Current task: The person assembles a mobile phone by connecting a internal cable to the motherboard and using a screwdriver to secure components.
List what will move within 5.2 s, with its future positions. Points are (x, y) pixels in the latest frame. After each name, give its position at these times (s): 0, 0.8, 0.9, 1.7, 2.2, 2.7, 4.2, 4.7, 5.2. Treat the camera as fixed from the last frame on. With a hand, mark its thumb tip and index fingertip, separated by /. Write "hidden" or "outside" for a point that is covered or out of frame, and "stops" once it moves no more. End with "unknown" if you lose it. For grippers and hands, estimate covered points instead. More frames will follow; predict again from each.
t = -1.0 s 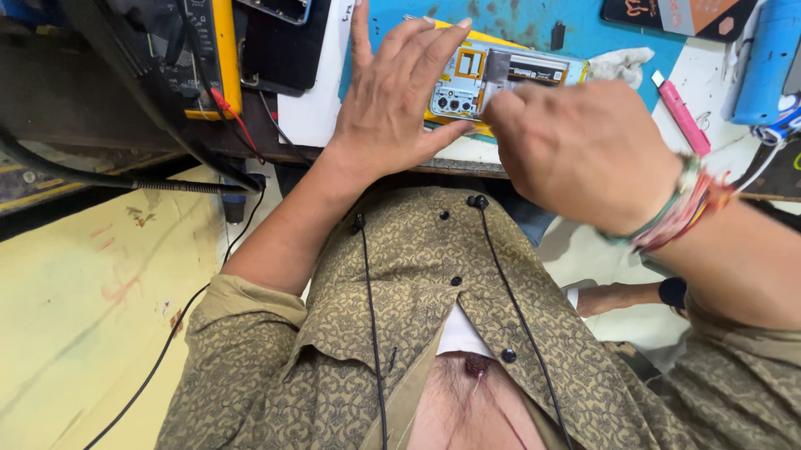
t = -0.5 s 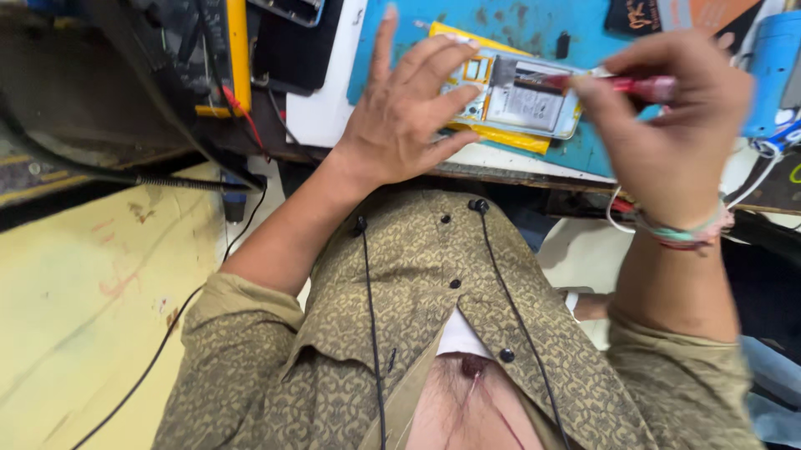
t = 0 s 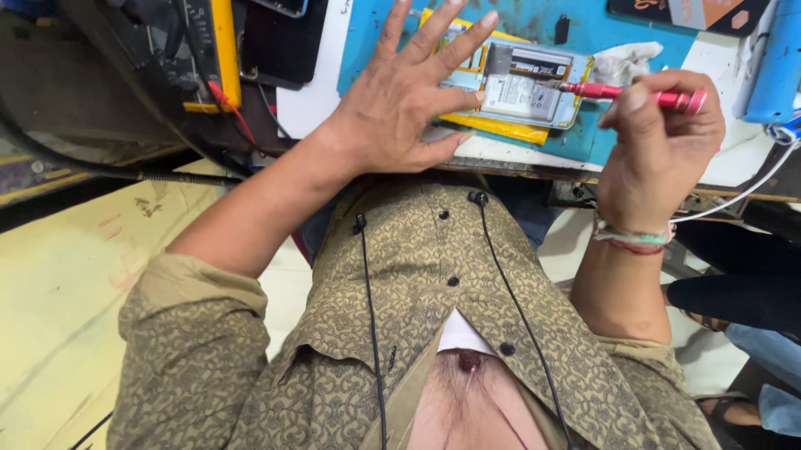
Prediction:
red precision screwdriver: (626, 94) (518, 69) (519, 64) (510, 49) (582, 51) (552, 97) outside outside outside
left hand: (454, 138)/(469, 104) (437, 81)/(443, 51) (438, 83)/(444, 57) (442, 84)/(443, 65) (448, 91)/(448, 64) (449, 96)/(448, 65) (439, 66)/(439, 51) (450, 27)/outside outside
right hand: (638, 82)/(640, 87) (492, 91)/(515, 91) (489, 91)/(518, 92) (490, 85)/(511, 94) (575, 47)/(563, 65) (517, 82)/(519, 85) outside outside outside

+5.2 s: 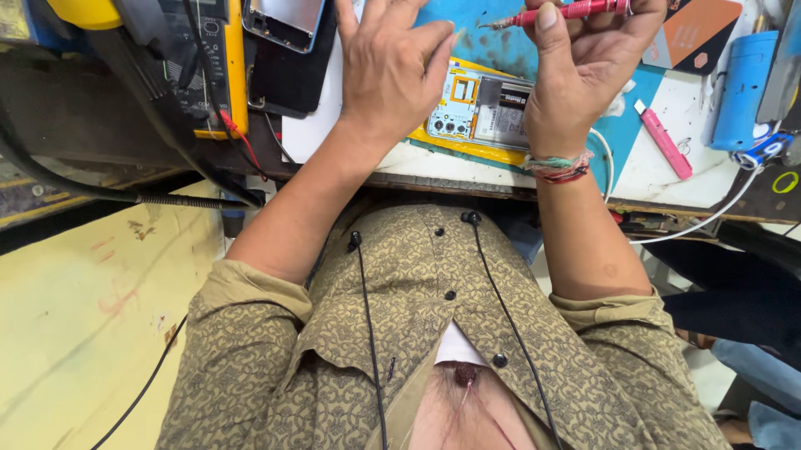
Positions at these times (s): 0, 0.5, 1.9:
red precision screwdriver: (563, 13) (556, 22) (480, 123)
left hand: (453, 39)/(447, 31) (473, 47)/(466, 42) (470, 144)/(459, 30)
right hand: (545, 13)/outside (534, 20)/outside (461, 126)/(474, 111)

